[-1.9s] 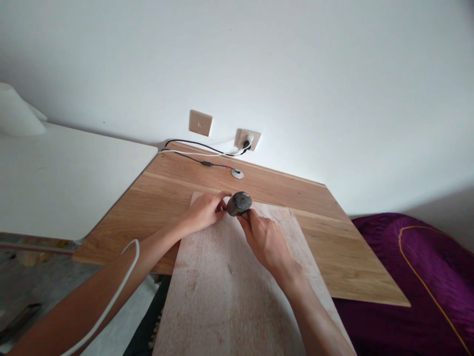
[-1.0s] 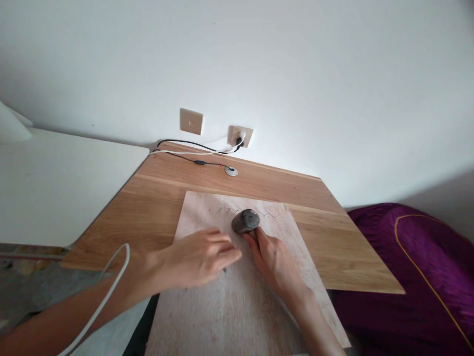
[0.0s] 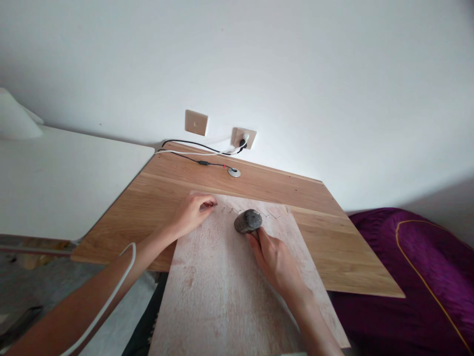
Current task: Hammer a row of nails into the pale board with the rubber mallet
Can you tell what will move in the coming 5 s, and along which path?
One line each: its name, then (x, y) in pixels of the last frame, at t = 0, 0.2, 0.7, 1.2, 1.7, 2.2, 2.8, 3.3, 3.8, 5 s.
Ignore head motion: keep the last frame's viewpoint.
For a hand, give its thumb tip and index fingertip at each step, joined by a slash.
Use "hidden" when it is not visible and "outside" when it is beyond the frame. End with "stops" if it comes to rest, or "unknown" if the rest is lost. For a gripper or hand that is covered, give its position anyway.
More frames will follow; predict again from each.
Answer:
rubber mallet with pale handle: (250, 225) (250, 225) (250, 225) (237, 201) (232, 200) (228, 203) (295, 263) (260, 277) (357, 265) (357, 265)
small steel nail: (213, 206) (213, 205) (214, 205) (216, 199) (216, 199) (215, 200) (296, 209) stops
left hand: (212, 208)/(216, 208) (212, 207)/(215, 208) (212, 207)/(216, 209) (210, 208)/(220, 198) (209, 208)/(218, 195) (208, 209)/(218, 196) (210, 209)/(219, 197) (211, 209)/(217, 198) (187, 264)/(191, 241) (272, 244)/(264, 229)
right hand: (250, 234)/(251, 239) (251, 235)/(251, 240) (250, 235)/(251, 240) (236, 213)/(238, 219) (227, 210)/(231, 215) (225, 214)/(231, 218) (285, 239)/(293, 243) (272, 261)/(266, 258) (266, 284)/(259, 262) (392, 301)/(391, 300)

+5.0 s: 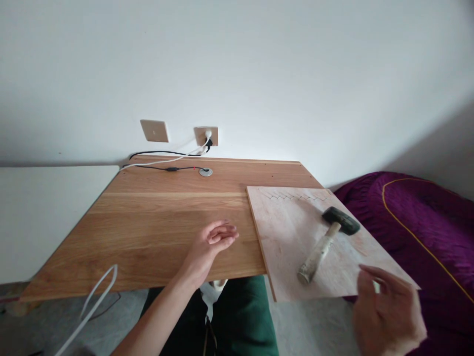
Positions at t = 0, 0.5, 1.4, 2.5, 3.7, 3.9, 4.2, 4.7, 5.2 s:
pale wooden board: (315, 235) (315, 235) (315, 235) (315, 235) (315, 235) (315, 235) (310, 233) (302, 235) (258, 252)
left hand: (234, 240)/(230, 226) (213, 221)/(208, 225) (225, 200)/(226, 202) (226, 197)/(225, 201) (226, 196)/(225, 201) (225, 196)/(225, 201) (225, 197)/(225, 202) (226, 197)/(225, 201) (218, 205)/(221, 197)
right hand: (356, 270)/(358, 268) (256, 269)/(252, 261) (253, 250)/(256, 232) (254, 251)/(254, 238) (256, 251)/(254, 241) (258, 252)/(253, 241) (259, 251)/(255, 238) (258, 255)/(256, 237) (185, 293)/(191, 254)

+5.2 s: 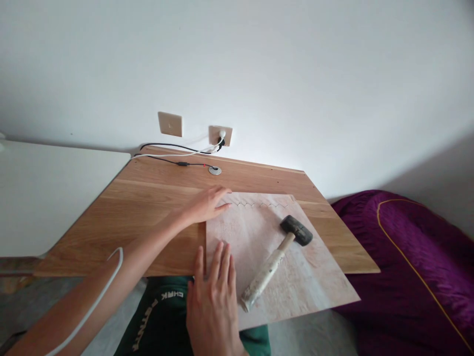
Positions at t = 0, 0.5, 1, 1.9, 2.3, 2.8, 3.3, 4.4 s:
pale wooden board: (265, 252) (225, 257) stops
small steel nail: hidden hidden hidden (201, 203) (201, 203) (208, 208) (206, 221) (206, 221)
small steel nail: hidden (257, 210) (257, 210) (262, 209) (261, 208) (238, 229) (231, 237) hidden
left hand: (230, 203)/(232, 196) (205, 207)/(207, 197) (204, 207)/(206, 201) (196, 203)/(204, 204) (197, 203)/(202, 206) (210, 208)/(205, 211) (206, 203)/(211, 203) (218, 221)/(211, 224)
right hand: (192, 283)/(202, 246) (165, 295)/(164, 260) (250, 273)/(233, 269) (264, 206)/(270, 213) (263, 208)/(262, 213) (241, 228)/(238, 233) (253, 205)/(255, 209) (231, 228)/(227, 232)

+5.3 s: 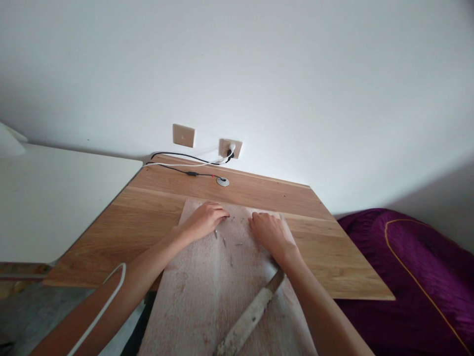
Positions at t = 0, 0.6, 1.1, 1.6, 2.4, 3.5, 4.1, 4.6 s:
rubber mallet with pale handle: (267, 294) (267, 294) (267, 294) (267, 294) (267, 294) (259, 291) (157, 271) (157, 271)
pale wooden board: (235, 275) (235, 275) (235, 275) (235, 275) (235, 275) (235, 275) (234, 273) (196, 266)
left hand: (224, 216)/(230, 219) (229, 217)/(222, 220) (224, 235)/(217, 242) (230, 219)/(234, 223) (236, 218)/(231, 219) (194, 252)/(206, 247) (181, 290)/(187, 272) (131, 261)/(136, 243)
right hand: (252, 219)/(255, 224) (252, 218)/(249, 222) (245, 250)/(243, 253) (243, 219)/(245, 220) (248, 223)/(243, 225) (253, 305)/(251, 289) (311, 289)/(307, 276) (273, 293)/(267, 275)

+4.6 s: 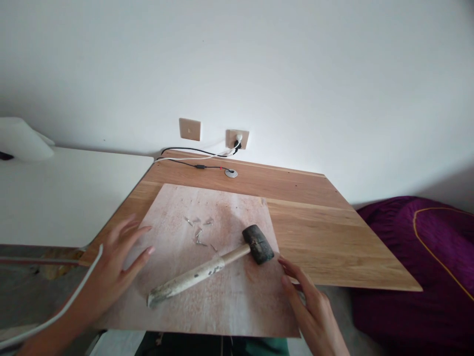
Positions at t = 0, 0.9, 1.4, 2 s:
pale wooden board: (207, 252) (169, 245) stops
left hand: (148, 246)/(151, 230) (107, 227)/(108, 220) unknown
right hand: (283, 277)/(277, 262) (257, 271)/(254, 270) (290, 271)/(257, 245) (294, 284)/(245, 251)

